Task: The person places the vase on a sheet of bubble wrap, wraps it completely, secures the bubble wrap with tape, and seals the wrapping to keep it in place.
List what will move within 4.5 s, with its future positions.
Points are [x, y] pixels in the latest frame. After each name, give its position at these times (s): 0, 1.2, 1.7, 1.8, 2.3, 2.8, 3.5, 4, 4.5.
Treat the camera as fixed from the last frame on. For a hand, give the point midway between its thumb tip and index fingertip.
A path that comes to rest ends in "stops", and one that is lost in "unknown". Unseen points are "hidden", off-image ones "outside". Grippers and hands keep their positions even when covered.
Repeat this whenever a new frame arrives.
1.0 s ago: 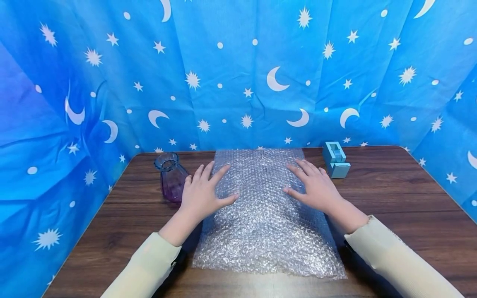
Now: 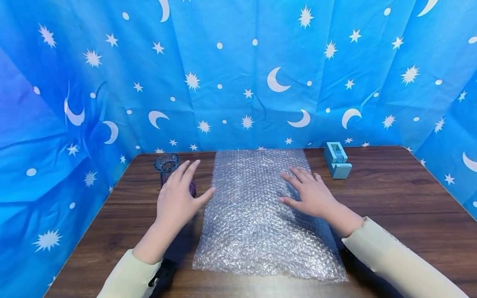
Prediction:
left hand: [197, 174] [154, 168] [154, 166] [154, 166] [156, 171] [166, 177] [168, 182] stops

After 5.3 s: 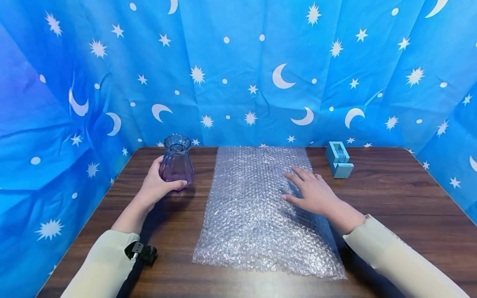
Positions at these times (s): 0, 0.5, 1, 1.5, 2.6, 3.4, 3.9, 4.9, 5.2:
purple and blue glass vase: [177, 163] [188, 163] [202, 166] [214, 166] [241, 171] [251, 174] [252, 176] [255, 180] [256, 182]
left hand: [168, 168] [175, 168] [186, 168] [197, 168] [225, 172] [236, 176] [237, 178] [241, 181] [243, 181]

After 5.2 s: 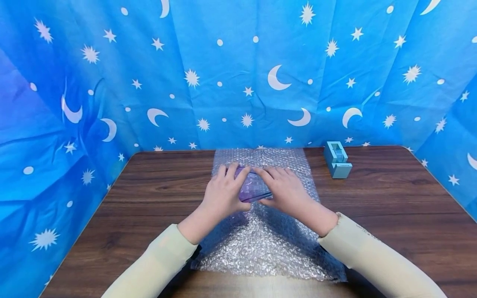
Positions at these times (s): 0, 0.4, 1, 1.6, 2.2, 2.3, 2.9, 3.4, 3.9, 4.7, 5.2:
purple and blue glass vase: [253, 185] [254, 191] [257, 198] [259, 213] [260, 228] [262, 226] [272, 224] stops
left hand: [240, 185] [241, 190] [244, 197] [247, 210] [248, 225] [248, 224] [258, 222] [259, 222] [260, 224] [255, 249] [252, 237]
right hand: [246, 185] [248, 190] [250, 196] [253, 210] [254, 224] [255, 223] [265, 222] stops

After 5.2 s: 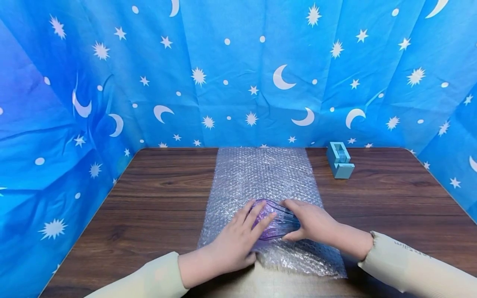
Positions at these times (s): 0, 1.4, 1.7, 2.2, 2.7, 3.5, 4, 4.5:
purple and blue glass vase: [276, 221] [276, 217] [275, 216] [274, 214] [272, 212] [273, 210] [274, 211] [271, 207]
clear bubble wrap sheet: [266, 206] [265, 200] [266, 199] [266, 198] [265, 197] stops
left hand: [255, 233] [257, 211] [256, 207] [255, 206] [237, 212] [217, 208] [256, 206] [255, 195]
right hand: [269, 219] [268, 216] [270, 220] [266, 209] [268, 207] [268, 206] [268, 204] [266, 202]

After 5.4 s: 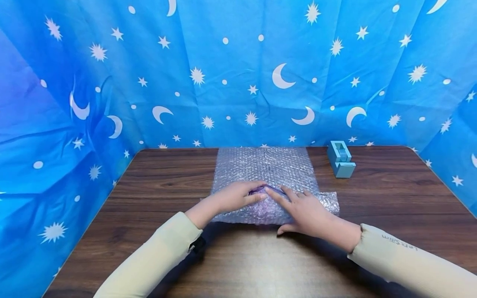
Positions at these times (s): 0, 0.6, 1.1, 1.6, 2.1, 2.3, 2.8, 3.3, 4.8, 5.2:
left hand: [255, 188] [250, 186] [251, 206] [252, 209] [253, 204] [254, 204] [253, 204] [252, 206] [254, 196] [254, 196]
right hand: [260, 208] [252, 202] [255, 199] [258, 197] [258, 197] [257, 197] [256, 201] [255, 202] [255, 190] [256, 201]

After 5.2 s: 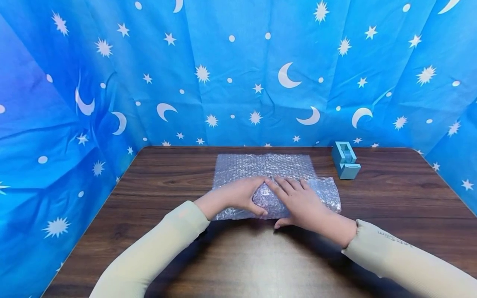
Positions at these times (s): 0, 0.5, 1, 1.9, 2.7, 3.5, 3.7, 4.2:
left hand: [258, 196] [260, 195] [259, 191] [259, 182] [253, 178] [254, 188] stops
right hand: [260, 201] [262, 197] [260, 194] stops

